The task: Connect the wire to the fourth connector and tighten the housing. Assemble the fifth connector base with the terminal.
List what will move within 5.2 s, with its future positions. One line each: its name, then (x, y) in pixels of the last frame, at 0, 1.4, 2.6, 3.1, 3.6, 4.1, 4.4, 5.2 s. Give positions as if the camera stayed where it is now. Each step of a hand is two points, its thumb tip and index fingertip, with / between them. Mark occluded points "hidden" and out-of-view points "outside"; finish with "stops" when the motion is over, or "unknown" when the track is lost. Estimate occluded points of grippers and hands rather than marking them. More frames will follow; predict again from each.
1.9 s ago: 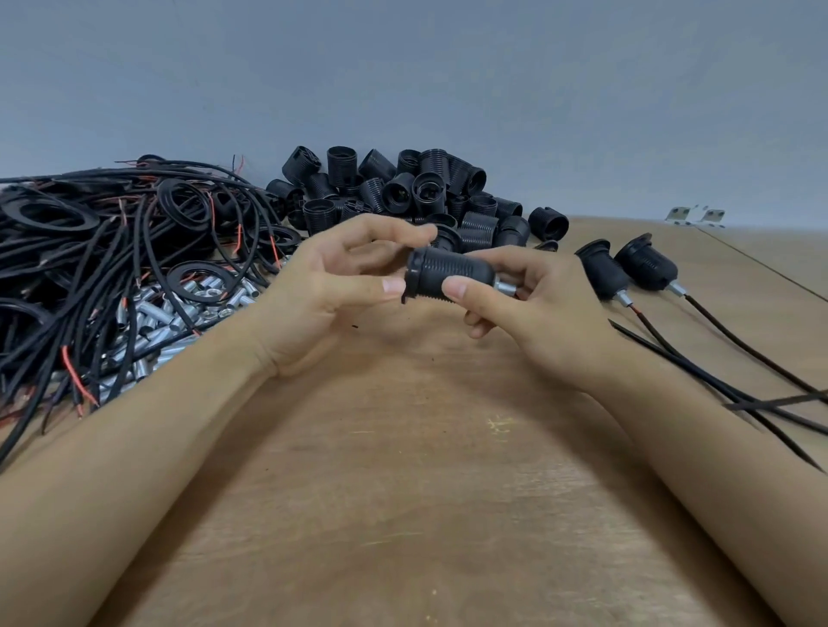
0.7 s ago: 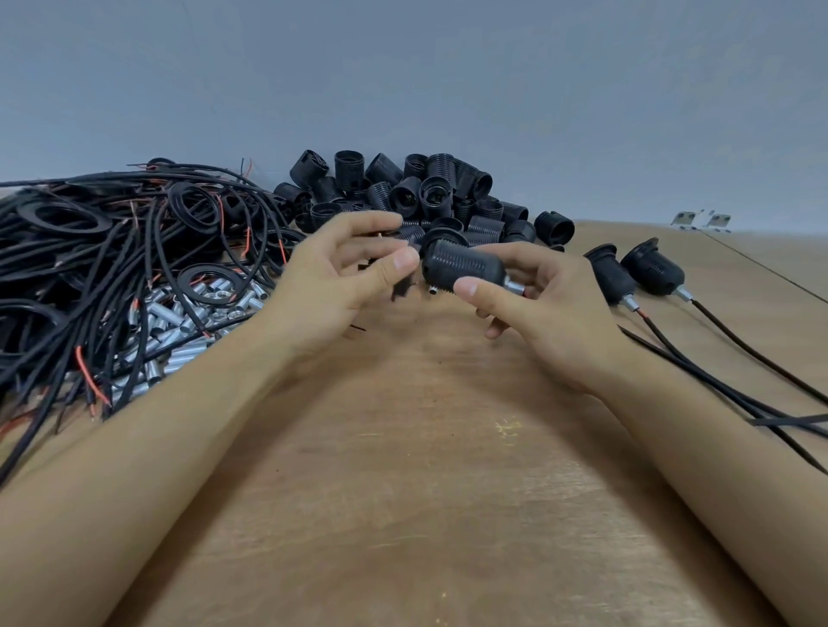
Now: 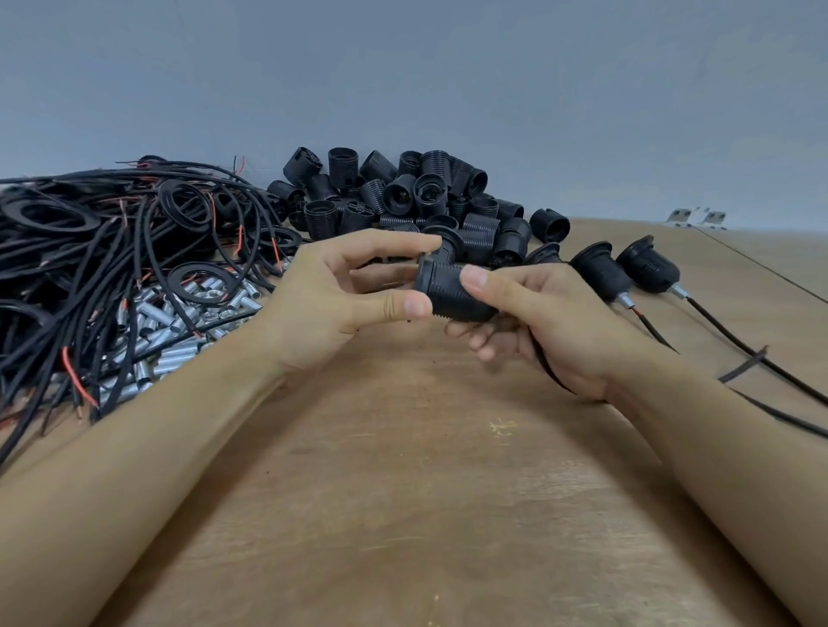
black lamp socket with cable: (459, 292) (465, 282) (533, 280) (539, 275) (539, 275) hidden hidden hidden
black plastic shade ring: (424, 281) (441, 269) (518, 273) (515, 266) (515, 266) hidden hidden hidden
silver threaded tube: hidden hidden hidden (327, 260) (434, 318) (446, 308) (449, 308) (454, 307)
left hand: (439, 313)/(436, 245) (392, 239)/(432, 234) (327, 274)/(318, 278) (343, 263)/(332, 260) (433, 325)/(427, 315) (278, 302)/(255, 311) (274, 324)/(278, 322) (268, 323)/(277, 308)
right hand: (466, 276)/(442, 305) (471, 262)/(442, 289) (542, 242)/(534, 220) (514, 254)/(503, 242) (444, 311)/(439, 309) (457, 306)/(454, 302) (462, 304)/(456, 299) (467, 302)/(461, 299)

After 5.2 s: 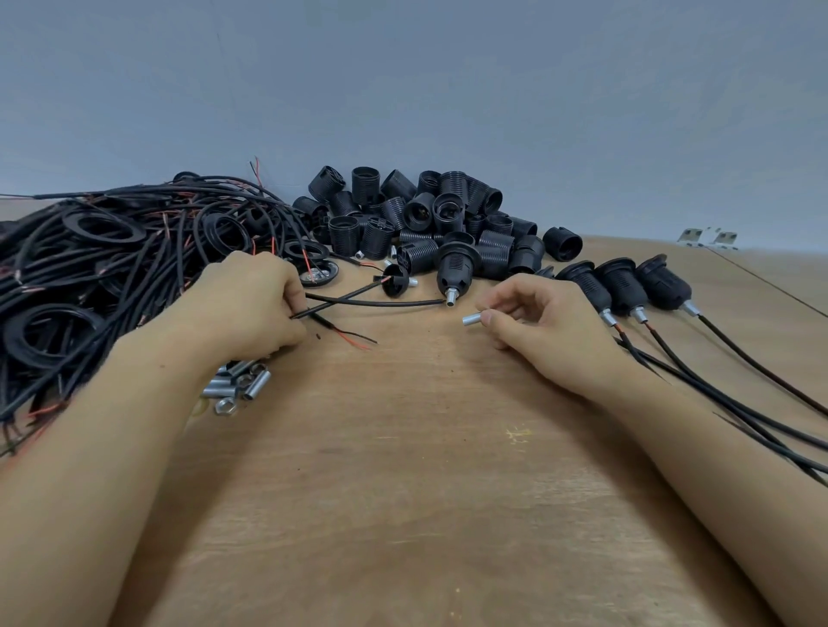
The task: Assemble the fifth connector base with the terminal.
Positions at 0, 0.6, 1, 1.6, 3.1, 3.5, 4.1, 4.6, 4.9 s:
silver threaded tube: (472, 319) (470, 310) (455, 305) (452, 304) (452, 298) (455, 293) (455, 293) (505, 272) (511, 275)
silver hex nut: hidden (368, 268) (444, 303) (441, 299) (440, 298) (451, 293) (458, 294) (507, 272) (514, 275)
left hand: (296, 331)/(306, 316) (376, 279)/(372, 264) (440, 305)/(444, 292) (436, 301)/(450, 294) (435, 314)/(446, 283) (424, 285)/(433, 235) (413, 243)/(439, 252) (396, 300)/(398, 268) (394, 303)/(395, 306)
right hand: (485, 315)/(479, 312) (482, 309)/(479, 304) (471, 308)/(464, 300) (464, 313)/(459, 301) (467, 299)/(459, 299) (469, 294)/(463, 296) (470, 293)/(464, 292) (520, 274)/(515, 273) (526, 273)/(523, 274)

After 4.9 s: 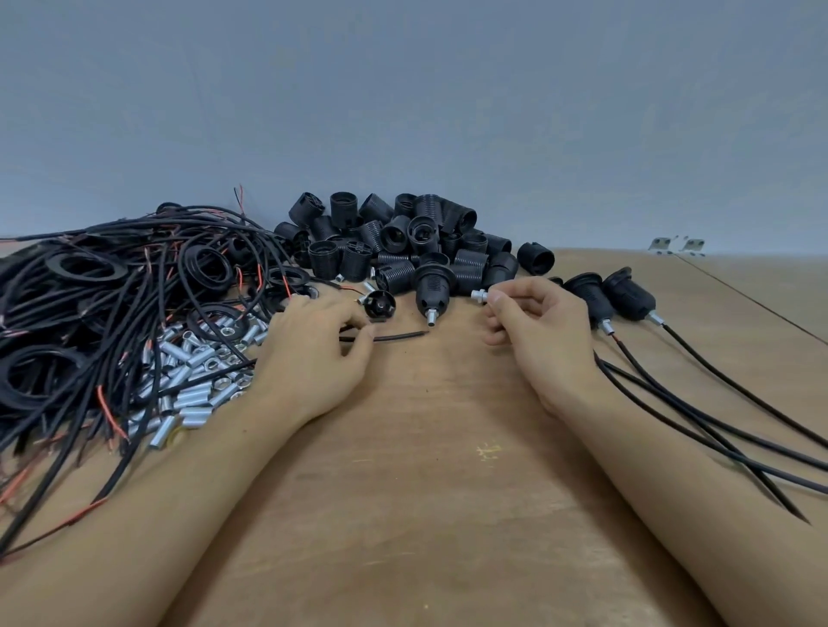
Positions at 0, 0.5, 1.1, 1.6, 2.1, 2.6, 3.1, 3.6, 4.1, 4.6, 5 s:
silver threaded tube: (480, 296) (489, 294) (473, 303) (470, 308) (463, 313) (462, 314) (462, 316) (464, 316) (462, 314) (458, 312) (432, 315)
silver hex nut: (483, 296) (492, 294) (475, 303) (473, 308) (464, 313) (464, 314) (465, 316) (466, 316) (464, 313) (460, 312) (432, 315)
black socket base cap: hidden hidden hidden hidden hidden hidden hidden hidden hidden (303, 204) (405, 317)
tangled heap of black cables: (119, 304) (119, 304) (119, 304) (119, 304) (95, 312) (86, 315) (57, 312) (52, 316) (123, 311) stops
left hand: (369, 328)/(371, 330) (355, 326)/(360, 326) (350, 289)/(344, 263) (307, 298)/(299, 288) (279, 278)/(218, 293) (249, 274)/(219, 257) (229, 293)/(172, 290) (233, 268)/(228, 276) (293, 251)/(306, 243) (314, 211)/(296, 191) (398, 315)/(415, 314)
right hand: (494, 294)/(490, 295) (501, 290)/(499, 290) (484, 300)/(482, 300) (481, 303)/(477, 303) (473, 304)/(470, 306) (471, 304)/(469, 306) (471, 303)/(469, 305) (472, 305)/(470, 307) (471, 305)/(469, 309) (466, 304)/(464, 306) (442, 320)/(441, 308)

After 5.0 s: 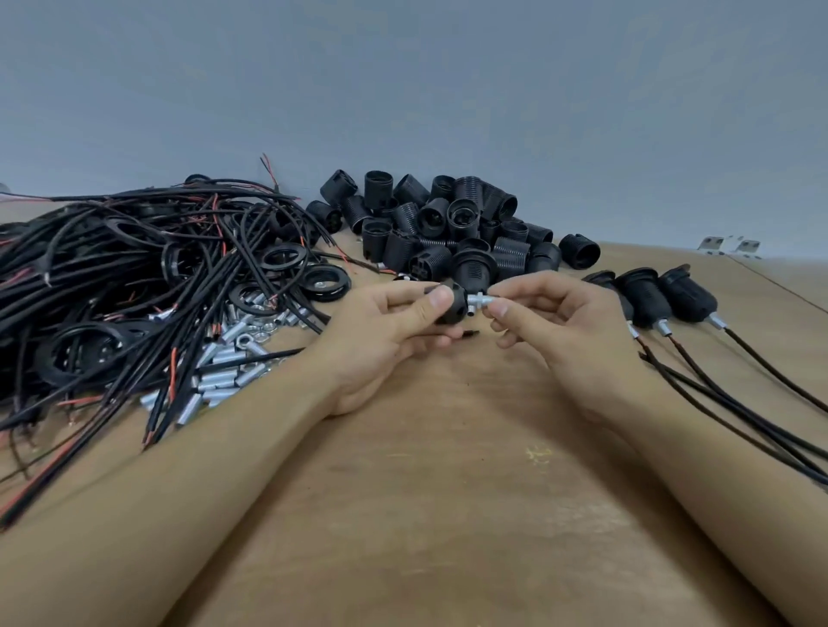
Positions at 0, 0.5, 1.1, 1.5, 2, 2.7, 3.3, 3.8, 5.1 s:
black socket base cap: (449, 303) (455, 306) (458, 305) (464, 315) (458, 306) (463, 304) (467, 308) stops
left hand: (445, 299)/(458, 300) (458, 313)/(465, 293) (460, 277)/(480, 315) (469, 306)/(477, 309) (459, 276)/(485, 315) (464, 306)/(477, 292) (469, 327)/(473, 289) (467, 306)/(471, 308) (463, 315)/(481, 290)
right hand: (491, 307)/(490, 294) (493, 305)/(490, 302) (484, 317)/(491, 289) (496, 299)/(496, 294) (494, 308)/(490, 295) (496, 289)/(493, 301) (498, 294)/(498, 335) (493, 302)/(495, 328) (486, 308)/(497, 329)

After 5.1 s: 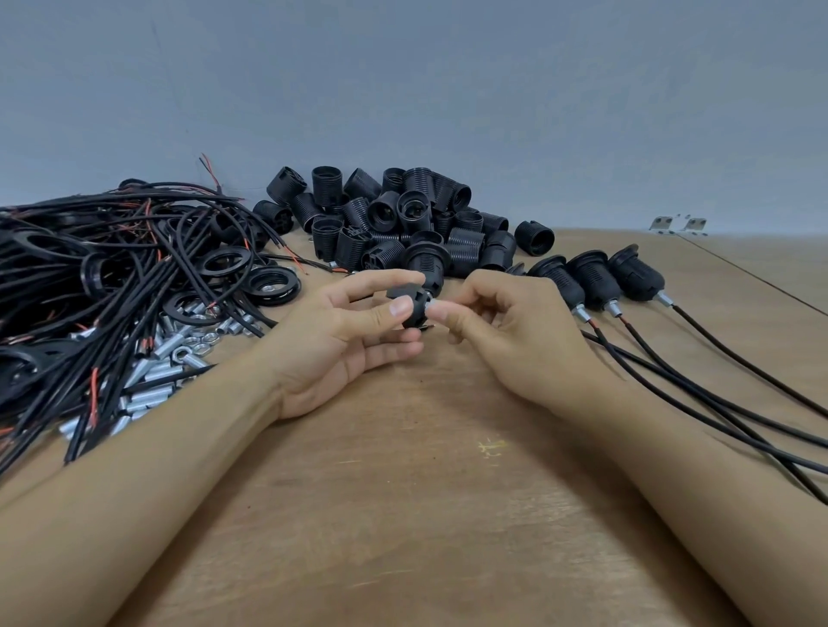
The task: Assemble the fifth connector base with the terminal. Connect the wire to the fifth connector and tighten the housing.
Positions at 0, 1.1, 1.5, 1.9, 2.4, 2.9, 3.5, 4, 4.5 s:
silver threaded tube: (431, 306) (445, 309) (439, 304) (436, 300) (469, 264) (507, 256) hidden hidden (505, 249)
silver hex nut: hidden (436, 309) (431, 304) (432, 300) (465, 264) (505, 256) hidden hidden hidden
black socket base cap: (411, 305) (417, 309) (412, 307) (412, 302) (449, 266) (492, 253) (530, 275) (518, 271) (487, 245)
black two-core cable: hidden hidden hidden hidden (413, 331) (331, 279) (420, 265) (418, 268) (414, 253)
left hand: (408, 311)/(427, 283) (418, 317)/(430, 286) (413, 310)/(425, 284) (420, 306)/(420, 279) (410, 322)/(401, 270) (323, 289)/(326, 292) (336, 236)/(356, 235) (345, 248)/(364, 249) (348, 251)/(362, 249)
right hand: (431, 301)/(445, 322) (457, 256)/(477, 328) (444, 274)/(446, 329) (443, 283)/(442, 328) (477, 253)/(476, 296) (513, 250)/(503, 280) (547, 277)/(549, 298) (537, 276)/(539, 297) (508, 250)/(504, 273)

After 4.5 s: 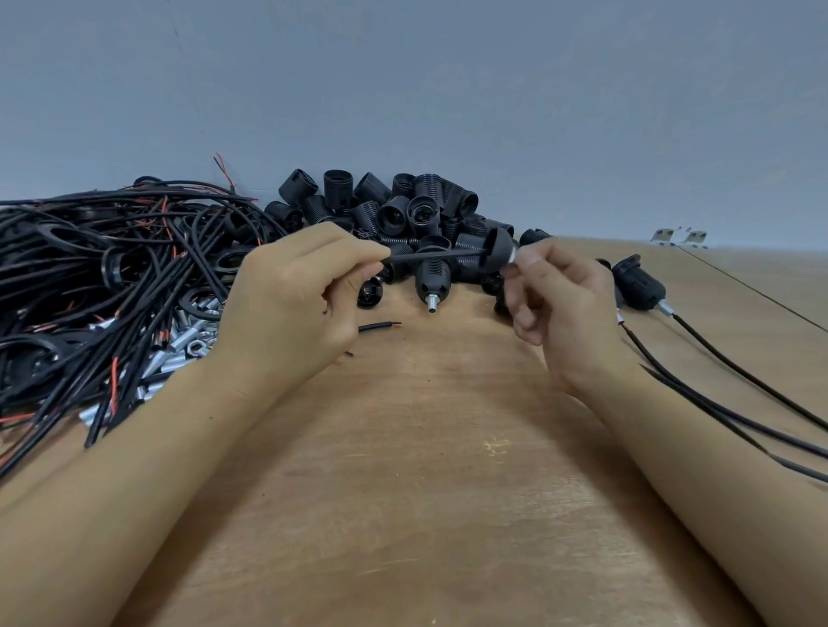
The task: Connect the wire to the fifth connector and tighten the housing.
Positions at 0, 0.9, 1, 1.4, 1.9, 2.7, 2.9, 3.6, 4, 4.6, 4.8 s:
silver threaded tube: (514, 255) (503, 291) (490, 297) hidden hidden hidden hidden hidden (515, 368) (511, 373) hidden
black socket base cap: (497, 251) (481, 291) (457, 299) hidden hidden (471, 376) (472, 377) (490, 360) (497, 352) (492, 358) (491, 358)
black two-core cable: (427, 256) (444, 299) (430, 309) (453, 273) (608, 327) (611, 350) (611, 347) (615, 348) (615, 347) (609, 350) (608, 346)
black threaded socket housing: hidden hidden hidden hidden hidden hidden hidden hidden (387, 206) (379, 237) (388, 255)
left hand: (363, 252)/(377, 250) (416, 302)/(432, 275) (422, 313)/(436, 302) (410, 276)/(409, 284) (427, 336)/(430, 332) (413, 307)/(413, 303) (414, 307)/(415, 302) (406, 258)/(380, 241) (402, 231)/(385, 204) (384, 257)/(375, 209) (361, 247)/(364, 235)
right hand: (517, 256)/(513, 277) (496, 286)/(478, 253) (452, 307)/(441, 269) (499, 266)/(478, 246) (423, 330)/(431, 339) (423, 317)/(431, 330) (427, 313)/(424, 330) (461, 274)/(456, 288) (470, 263)/(469, 285) (459, 275)/(458, 288) (458, 276)/(456, 290)

